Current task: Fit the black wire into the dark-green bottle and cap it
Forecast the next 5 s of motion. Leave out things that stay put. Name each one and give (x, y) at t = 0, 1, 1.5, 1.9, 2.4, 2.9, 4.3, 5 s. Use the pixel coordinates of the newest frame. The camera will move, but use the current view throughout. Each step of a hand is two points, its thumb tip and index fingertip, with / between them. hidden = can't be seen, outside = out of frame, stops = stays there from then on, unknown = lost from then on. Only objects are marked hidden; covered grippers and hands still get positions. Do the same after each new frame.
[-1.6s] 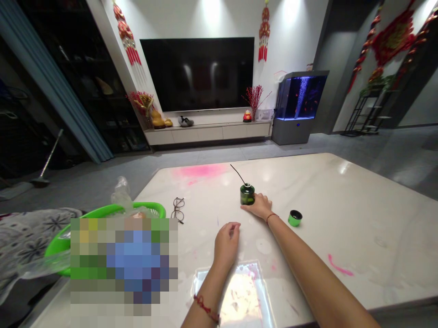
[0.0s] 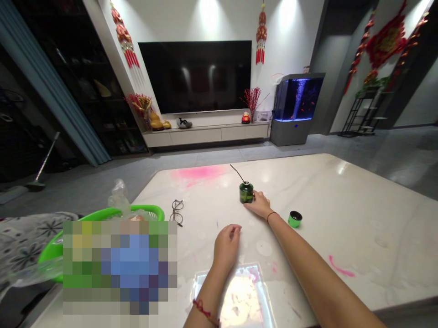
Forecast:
thin black wire: (237, 172) (238, 172) (239, 177) (239, 176) (244, 178) (245, 178) (255, 175) (257, 175)

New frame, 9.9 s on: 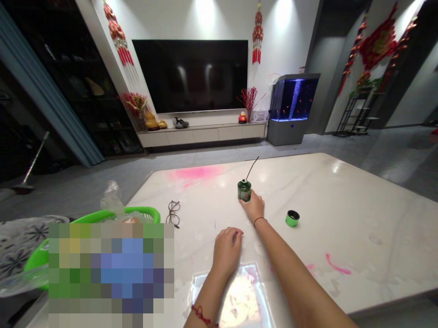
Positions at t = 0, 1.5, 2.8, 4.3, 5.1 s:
thin black wire: (251, 168) (252, 167) (252, 167) (244, 166) (271, 223)
left hand: (238, 233)/(244, 236) (239, 233)/(243, 236) (240, 241)/(236, 214) (239, 241)/(238, 248) (239, 240)/(237, 247)
right hand: (241, 200)/(248, 191) (274, 236)/(271, 232) (274, 236)/(270, 217) (244, 176)/(242, 177) (265, 220)/(267, 221)

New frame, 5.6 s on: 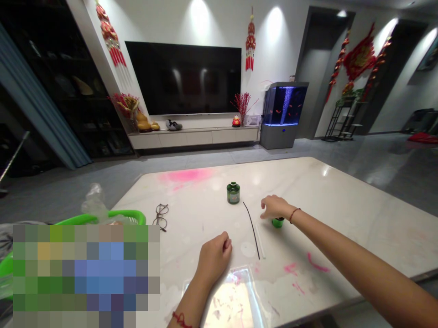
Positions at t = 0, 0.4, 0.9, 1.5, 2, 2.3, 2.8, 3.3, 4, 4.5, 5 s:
dark-green glass bottle: (233, 193) (233, 193) (233, 193) (233, 193) (232, 196) (231, 211) (227, 235) stops
shiny green bottle cap: (278, 221) (264, 201) (243, 173) (233, 181) (232, 184) (230, 197) (227, 218) stops
left hand: (227, 244)/(225, 251) (228, 244)/(225, 252) (226, 242)/(223, 251) (226, 243)/(224, 250) (225, 239)/(221, 248) (223, 238)/(222, 238) (234, 245)/(229, 226) stops
right hand: (264, 221)/(263, 215) (261, 204)/(264, 203) (239, 176)/(242, 171) (232, 183)/(234, 176) (228, 198)/(233, 188) (229, 215)/(230, 202) (235, 234)/(220, 205) (216, 212)/(220, 193) (220, 222)/(221, 202) (223, 224)/(215, 195) (223, 222)/(229, 212)

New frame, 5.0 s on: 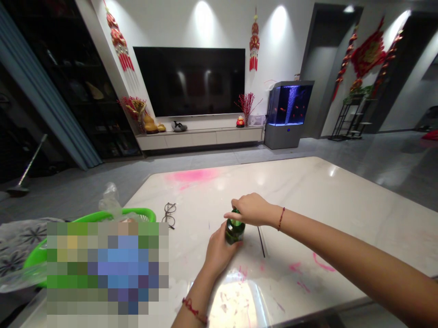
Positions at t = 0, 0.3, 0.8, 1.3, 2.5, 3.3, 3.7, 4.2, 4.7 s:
dark-green glass bottle: (235, 231) (234, 232) (235, 232) (234, 232) (247, 202) stops
thin black wire: (260, 235) (260, 235) (259, 229) (255, 199) stops
shiny green bottle cap: (235, 217) (234, 216) (234, 217) (234, 217) (247, 188) stops
left hand: (240, 242)/(234, 223) (240, 243)/(234, 225) (239, 246)/(233, 221) (238, 245)/(231, 221) (221, 233)/(220, 228) (224, 232)/(216, 243) (225, 237)/(223, 243) (234, 240)/(225, 215) (216, 223)/(218, 248)
right hand: (229, 220)/(235, 210) (232, 224)/(236, 213) (262, 235)/(259, 227) (260, 207)/(258, 209) (251, 209)/(255, 205) (261, 214)/(270, 227) (258, 216)/(267, 229) (255, 226)/(248, 208) (266, 212)/(266, 237)

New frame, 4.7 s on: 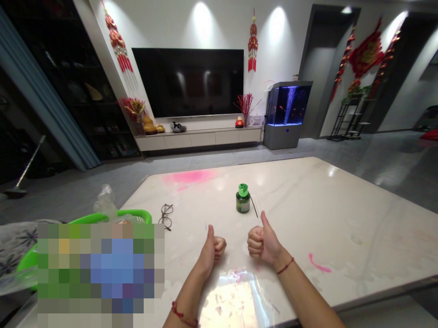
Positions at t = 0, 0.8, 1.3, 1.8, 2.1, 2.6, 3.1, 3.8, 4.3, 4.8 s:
dark-green glass bottle: (243, 203) (243, 203) (242, 203) (243, 203) (243, 204) (243, 206) (244, 211) (243, 223) (242, 227) (242, 227)
shiny green bottle cap: (243, 190) (243, 190) (243, 190) (243, 191) (243, 191) (243, 193) (244, 197) (242, 209) (241, 213) (242, 213)
left hand: (211, 225)/(214, 251) (216, 227)/(216, 240) (222, 230)/(225, 229) (223, 230)/(226, 230) (223, 230)/(226, 231) (225, 231)/(227, 231) (224, 230)/(228, 232) (225, 231)/(228, 232) (229, 234)/(230, 232) (235, 238)/(231, 228)
right hand: (262, 214)/(261, 239) (257, 205)/(257, 214) (240, 199)/(248, 190) (236, 201)/(244, 192) (237, 204)/(246, 192) (239, 210)/(246, 193) (240, 219)/(244, 200) (242, 233)/(239, 217) (241, 234)/(238, 215) (242, 230)/(240, 213)

